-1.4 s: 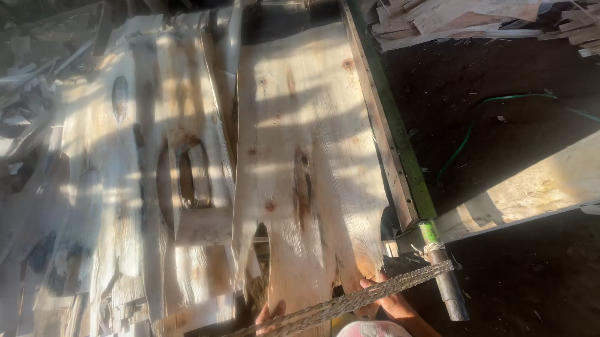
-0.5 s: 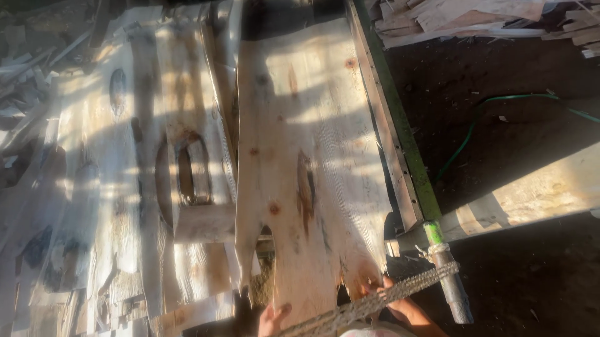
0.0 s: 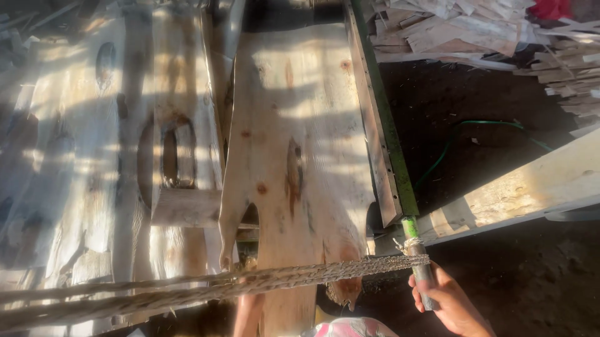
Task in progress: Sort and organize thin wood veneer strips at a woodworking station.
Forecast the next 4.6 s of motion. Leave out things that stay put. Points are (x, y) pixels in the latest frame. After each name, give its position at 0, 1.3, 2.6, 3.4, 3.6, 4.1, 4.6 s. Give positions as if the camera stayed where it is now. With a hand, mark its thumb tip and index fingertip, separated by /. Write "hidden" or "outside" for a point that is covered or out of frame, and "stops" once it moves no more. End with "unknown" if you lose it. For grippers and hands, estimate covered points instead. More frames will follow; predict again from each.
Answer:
wide knotted veneer sheet: (298, 164) (288, 149) (290, 148) (290, 144) (291, 145) (295, 165) (296, 160)
green cutter blade lever with metal handle: (388, 145) (379, 146) (374, 153) (382, 149) (383, 150) (386, 144) (384, 144)
left hand: (274, 331)/(273, 321) (265, 254)/(265, 247) (264, 249)/(261, 237) (265, 247)/(261, 232) (269, 249)/(261, 228) (261, 275)/(260, 257) (265, 268)/(257, 248)
right hand: (424, 282)/(412, 267) (406, 275)/(414, 260) (387, 278)/(393, 266) (396, 271)/(405, 260) (399, 271)/(408, 258) (414, 272)/(413, 254) (403, 277)/(406, 253)

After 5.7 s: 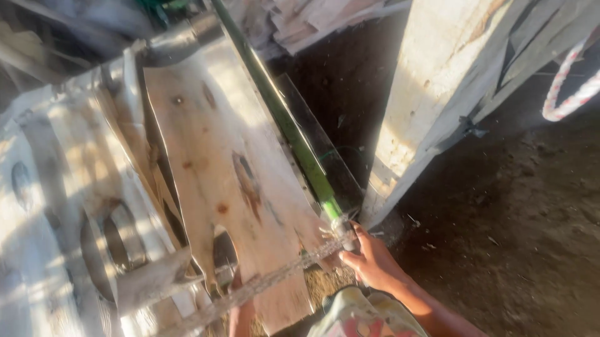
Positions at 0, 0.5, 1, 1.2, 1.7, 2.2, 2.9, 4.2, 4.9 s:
wide knotted veneer sheet: (239, 178) (239, 174) (239, 185) (238, 179) (235, 179) (241, 178) (238, 184) (252, 182) (252, 178)
green cutter blade lever with metal handle: (292, 145) (300, 140) (303, 142) (305, 138) (299, 138) (289, 139) (293, 142) (271, 164) (273, 176)
left hand: (243, 273)/(234, 257) (240, 281)/(233, 267) (245, 335)/(237, 315) (248, 314)/(241, 295) (243, 284)/(239, 268) (244, 293)/(242, 272) (250, 287)/(240, 270) (271, 277)/(261, 261) (268, 276)/(257, 259)
right hand: (344, 256)/(345, 225) (336, 260)/(335, 229) (341, 262)/(341, 228) (341, 262)/(340, 224) (339, 262)/(339, 229) (338, 263)/(340, 231) (338, 264)/(336, 231) (368, 274)/(368, 246) (360, 268)/(366, 253)

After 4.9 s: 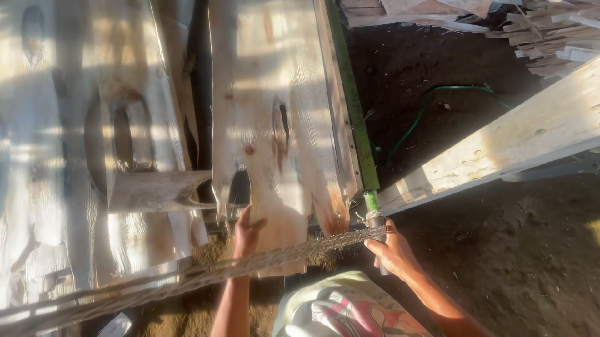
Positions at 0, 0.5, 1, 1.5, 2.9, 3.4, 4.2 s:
wide knotted veneer sheet: (279, 117) (279, 113) (274, 120) (269, 117) (266, 118) (276, 124) (279, 125)
green cutter blade lever with metal handle: (353, 117) (348, 115) (354, 120) (363, 100) (363, 100) (363, 100) (372, 94)
broad pale veneer strip with pointed end: hidden hidden hidden hidden (294, 27) (57, 164) (84, 165)
left hand: (266, 219)/(257, 200) (267, 219)/(253, 202) (257, 222)/(243, 207) (329, 167)/(310, 151) (312, 123)/(310, 116) (225, 231)/(223, 231) (279, 248)/(267, 232)
right hand: (367, 240)/(375, 228) (360, 242)/(371, 225) (366, 237)/(373, 224) (360, 197)/(353, 192) (349, 165)/(343, 161) (397, 212)/(397, 197) (375, 233)/(377, 210)

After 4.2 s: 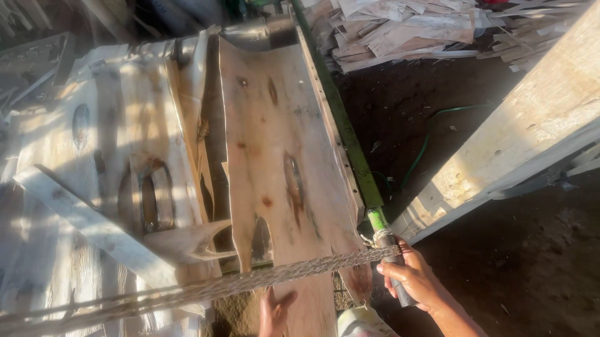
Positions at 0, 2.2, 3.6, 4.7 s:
wide knotted veneer sheet: (286, 173) (281, 169) (311, 161) (291, 158)
green cutter blade lever with metal handle: (347, 140) (355, 139) (365, 144) (352, 148)
left hand: (295, 292)/(283, 277) (261, 315)/(254, 303) (318, 261)/(314, 250) (298, 257)/(297, 247)
right hand: (379, 266)/(380, 244) (367, 264)/(369, 240) (397, 286)/(401, 271) (387, 243)/(378, 239)

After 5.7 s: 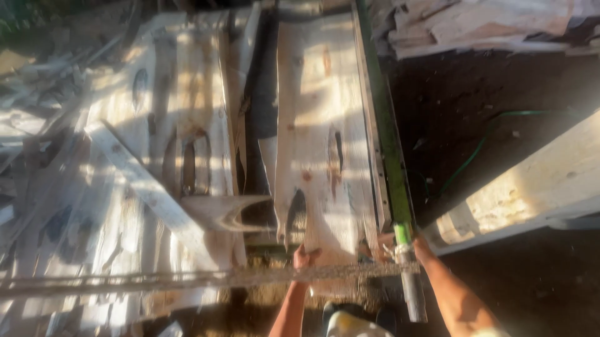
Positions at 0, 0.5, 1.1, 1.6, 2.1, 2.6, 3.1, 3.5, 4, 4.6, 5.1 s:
wide knotted veneer sheet: (323, 145) (324, 153) (313, 153) (325, 159) (324, 174) (328, 166) (330, 157) (329, 153) (333, 152) (333, 147) (339, 145)
narrow pale veneer strip: (398, 154) (424, 170) (271, 107) (234, 132) stops
left hand: (317, 249)/(311, 236) (310, 251)/(307, 242) (277, 213)/(293, 204) (322, 262)/(321, 256) (323, 290)/(320, 278) (326, 278)/(326, 270) (315, 263)/(313, 256) (312, 265)/(310, 260) (319, 259)/(316, 252) (334, 261)/(332, 256) (342, 248)/(342, 245)
right hand: (406, 228)/(396, 231) (445, 214)/(444, 215) (312, 208)/(314, 176) (424, 269)/(423, 260) (405, 283)/(408, 271) (397, 285)/(399, 266) (387, 286)/(391, 254) (390, 284)/(394, 253) (389, 280)/(397, 249) (392, 282)/(399, 256) (401, 287)/(407, 273)

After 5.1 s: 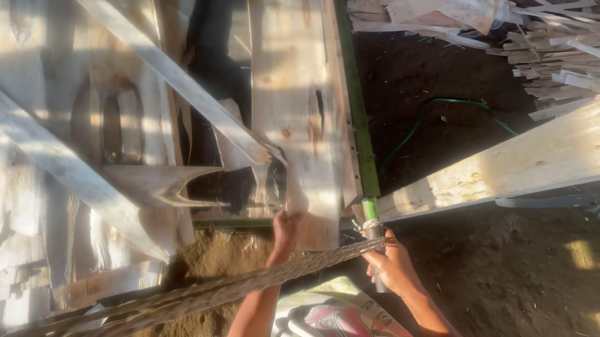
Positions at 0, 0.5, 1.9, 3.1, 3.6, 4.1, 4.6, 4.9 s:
wide knotted veneer sheet: (298, 108) (292, 114) (291, 97) (296, 101) (294, 100) (296, 100) (306, 128) (289, 133)
narrow pale veneer strip: (178, 80) (178, 80) (178, 80) (178, 80) (178, 80) (178, 80) (178, 80) (158, 98)
narrow tan veneer strip with brown end: hidden hidden hidden (164, 47) (51, 143) (39, 155) stops
left hand: (298, 216)/(299, 213) (302, 210)/(299, 207) (288, 209)/(276, 208) (219, 141)/(209, 127) (298, 221)/(301, 225) (295, 205)/(297, 205) (285, 222)/(286, 231) (249, 169)/(245, 181)
right hand: (363, 252)/(367, 238) (361, 253)/(367, 229) (340, 199)/(336, 202) (342, 162)/(331, 144) (374, 243)/(375, 223) (370, 248)/(372, 224) (337, 244)/(334, 236) (337, 254)/(332, 253)

